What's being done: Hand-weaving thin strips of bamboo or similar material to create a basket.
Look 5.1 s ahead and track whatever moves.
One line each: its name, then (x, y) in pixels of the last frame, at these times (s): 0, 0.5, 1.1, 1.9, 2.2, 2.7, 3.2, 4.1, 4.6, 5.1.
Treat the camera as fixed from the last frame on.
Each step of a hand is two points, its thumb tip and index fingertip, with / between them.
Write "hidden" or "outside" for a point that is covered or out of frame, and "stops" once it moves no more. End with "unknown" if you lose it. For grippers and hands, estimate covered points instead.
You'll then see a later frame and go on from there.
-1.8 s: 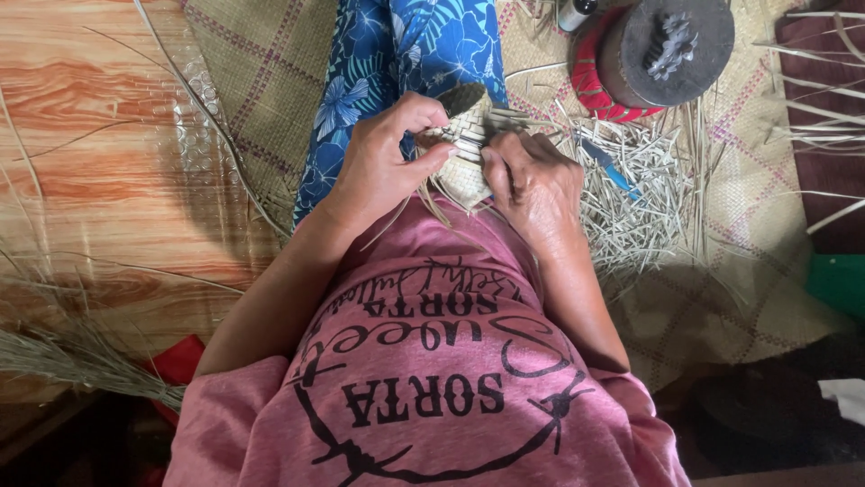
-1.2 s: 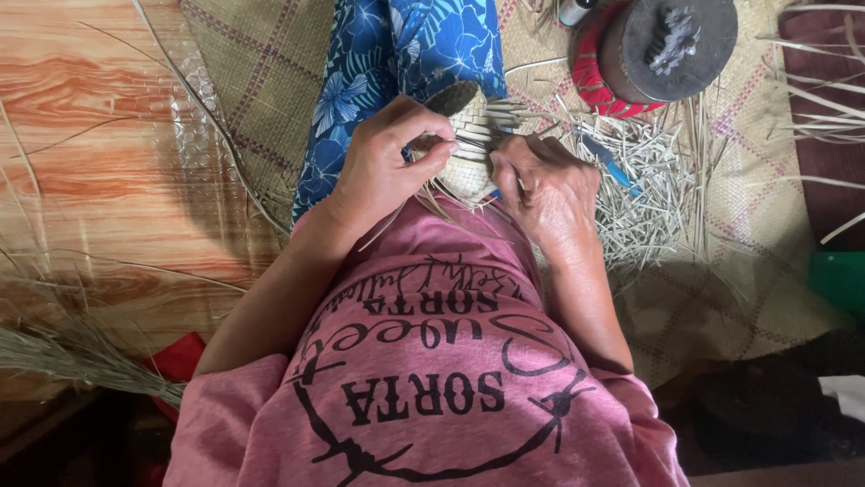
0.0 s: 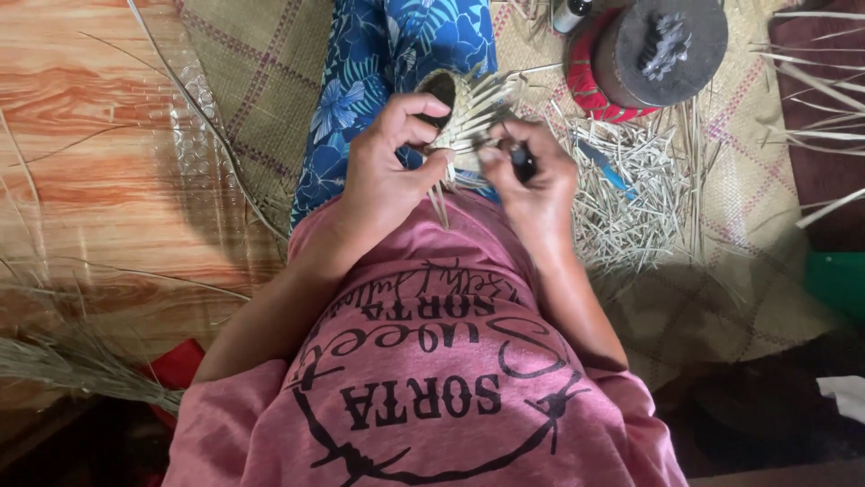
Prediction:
small woven straw basket: (453, 122) (449, 124) (460, 130) (450, 126) (452, 130) (452, 133) (449, 130) (461, 130) (456, 130) (458, 143)
dark metal weaving tool: (518, 154) (504, 152) (524, 126) (501, 157) (513, 152) (507, 162) (501, 171) (504, 169) (505, 167) (491, 151)
left hand: (448, 158)/(439, 110) (451, 152)/(449, 147) (435, 135)/(439, 132) (427, 126)/(449, 124) (431, 146)/(453, 115) (429, 110)/(434, 146) (425, 114)/(443, 139) (446, 152)/(449, 129) stops
right hand: (487, 149)/(495, 131) (482, 137)/(479, 149) (504, 120)/(498, 128) (471, 146)/(479, 150) (486, 148)/(482, 155) (522, 143)/(494, 144) (464, 172)/(487, 142) (504, 119)/(497, 104) (520, 170)/(523, 169) (508, 159)/(511, 161)

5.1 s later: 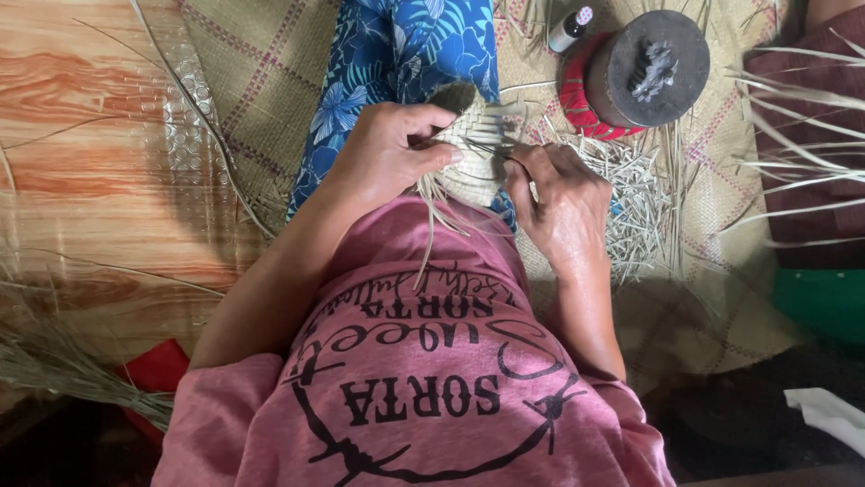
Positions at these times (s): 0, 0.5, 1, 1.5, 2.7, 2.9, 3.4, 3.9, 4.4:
dark metal weaving tool: (497, 152) (498, 152) (499, 155) (500, 158) (492, 154) (490, 156) (485, 153) (478, 156) (477, 146)
left hand: (455, 154)/(457, 126) (451, 158)/(455, 147) (461, 164)/(460, 162) (452, 161)/(444, 162) (442, 146)/(439, 155) (446, 140)/(437, 157) (440, 149)/(444, 163) (434, 146)/(446, 168) (455, 143)/(463, 139)
right hand: (514, 159)/(516, 162) (509, 157)/(515, 164) (514, 161)/(508, 170) (507, 164)/(503, 168) (505, 158)/(503, 164) (505, 158)/(505, 166) (497, 159)/(503, 169) (491, 161)/(489, 167) (483, 155)/(490, 160)

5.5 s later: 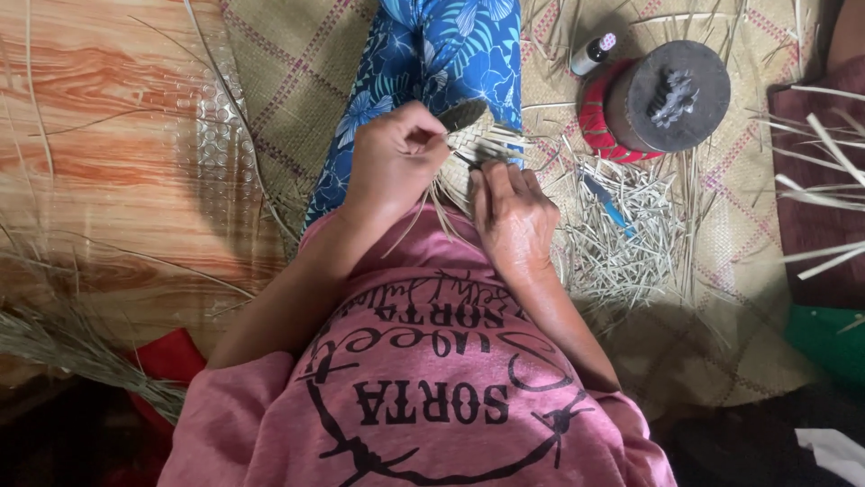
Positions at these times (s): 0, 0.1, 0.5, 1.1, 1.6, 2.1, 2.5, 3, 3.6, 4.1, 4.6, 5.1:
small woven straw basket: (466, 149) (466, 148) (467, 149) (468, 149) (470, 149) (472, 149) (471, 147) (470, 146) (470, 147) (474, 146) (477, 151) (483, 159)
dark metal weaving tool: (472, 162) (472, 161) (475, 161) (477, 161) (479, 159) (480, 157) (481, 157) (481, 158) (480, 163) (485, 163) (491, 160) (506, 175)
left hand: (438, 142)/(444, 138) (437, 143)/(440, 137) (441, 144)/(441, 136) (443, 149)/(444, 145) (449, 141)/(450, 140) (454, 152)/(448, 136) (450, 154)/(444, 142) (449, 156)/(443, 149) (446, 159)/(450, 153) (451, 156)/(450, 137) (463, 147)/(456, 149) (486, 180)/(470, 161)
right hand: (477, 172)/(485, 174) (479, 169)/(487, 172) (483, 168)/(490, 171) (482, 167)/(488, 170) (489, 166)/(491, 170) (487, 165)/(491, 169) (493, 165)/(495, 162) (488, 165)/(490, 171) (488, 167)/(490, 173) (494, 168)/(495, 160) (500, 166)/(501, 174) (511, 176)/(515, 186)

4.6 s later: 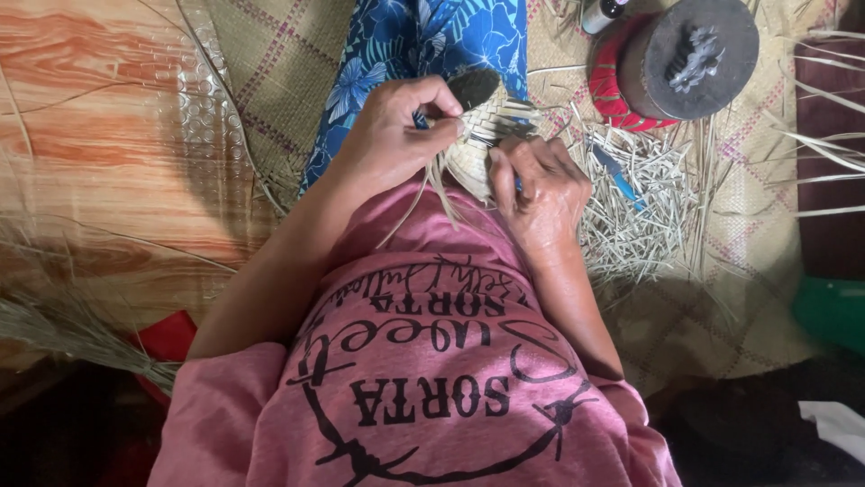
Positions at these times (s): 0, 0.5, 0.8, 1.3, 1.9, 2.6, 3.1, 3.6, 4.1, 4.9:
small woven straw basket: (476, 131) (483, 140) (488, 148) (489, 151) (488, 152) (487, 146) (489, 143) (486, 140) (487, 133) (480, 132)
dark metal weaving tool: (491, 142) (507, 158) (502, 161) (507, 166) (510, 168) (506, 163) (522, 165) (522, 161) (575, 162) (532, 153)
left hand: (459, 127)/(452, 130) (485, 164)/(467, 141) (479, 154)/(467, 150) (469, 151)/(468, 159) (471, 151)/(471, 159) (479, 163)/(467, 158) (476, 162)/(466, 157) (473, 149)/(466, 153) (472, 140)/(462, 139) (470, 141)/(466, 154)
right hand: (500, 149)/(502, 157) (513, 159)/(517, 170) (515, 170)/(522, 180) (522, 168)/(527, 182) (529, 178)/(531, 191) (523, 172)/(526, 183) (537, 163)/(540, 181) (543, 164)/(547, 180) (544, 144)/(548, 138) (509, 138)/(505, 147)

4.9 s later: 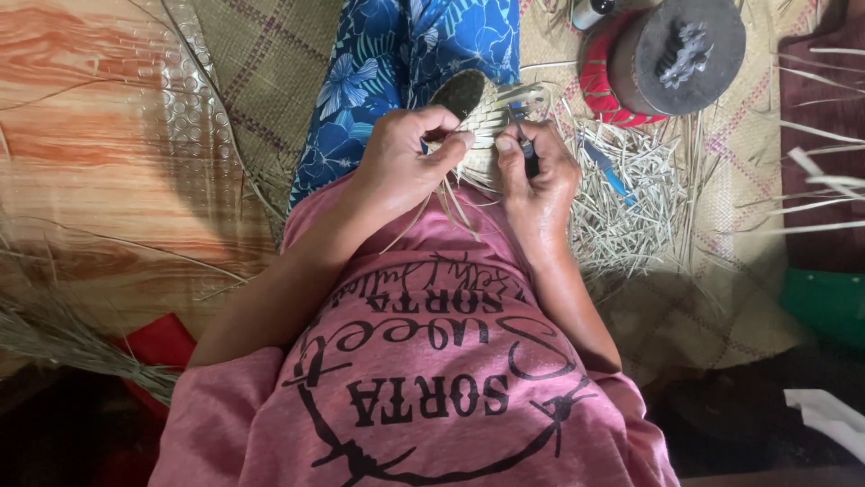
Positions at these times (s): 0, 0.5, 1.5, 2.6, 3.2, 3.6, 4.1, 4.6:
small woven straw basket: (476, 129) (468, 125) (482, 107) (490, 113) (491, 118) (490, 118) (485, 122) (486, 124)
dark metal weaving tool: (527, 149) (505, 133) (519, 149) hidden (524, 140) (520, 140) (511, 135) (510, 138)
left hand: (466, 138)/(461, 150) (474, 117)/(463, 125) (467, 118)/(477, 104) (464, 112)/(465, 127) (468, 106)/(477, 126) (473, 108)/(481, 131) (462, 113)/(476, 132) (458, 119)/(472, 136)
right hand: (504, 134)/(501, 143) (496, 140)/(503, 131) (484, 144)/(497, 145) (587, 136)/(565, 139) (538, 141)/(544, 153) (531, 147)/(535, 161) (526, 137)/(538, 148) (523, 139)/(523, 155)

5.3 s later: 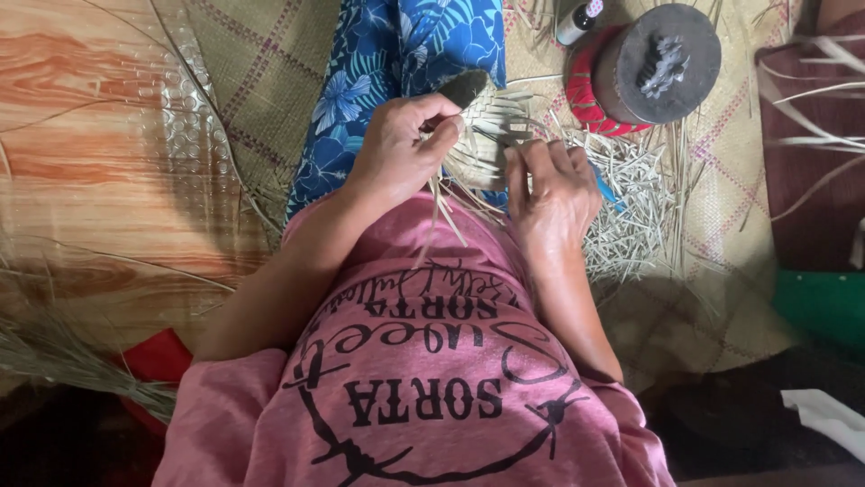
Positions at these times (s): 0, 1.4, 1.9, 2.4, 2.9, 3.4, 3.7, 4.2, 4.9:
small woven straw basket: (470, 130) (481, 128) (475, 131) (464, 124) (462, 119) (451, 122) (450, 123) (452, 129) (456, 129)
dark metal weaving tool: (508, 143) (502, 142) (479, 142) (470, 138) (457, 137) (446, 140) (450, 141) (466, 154) (475, 157)
left hand: (451, 123)/(462, 137) (475, 138)/(482, 126) (457, 119)/(456, 111) (445, 135)/(451, 125) (448, 114)/(439, 105) (420, 123)/(418, 117) (414, 130)/(415, 122) (424, 134)/(425, 127) (429, 134)/(432, 126)
right hand: (511, 147)/(519, 162) (502, 143)/(513, 139) (485, 147)/(497, 134) (467, 146)/(481, 147) (460, 144)/(472, 145) (454, 148)/(463, 141) (458, 148)/(466, 137) (459, 154)/(468, 156) (460, 156)/(471, 162)

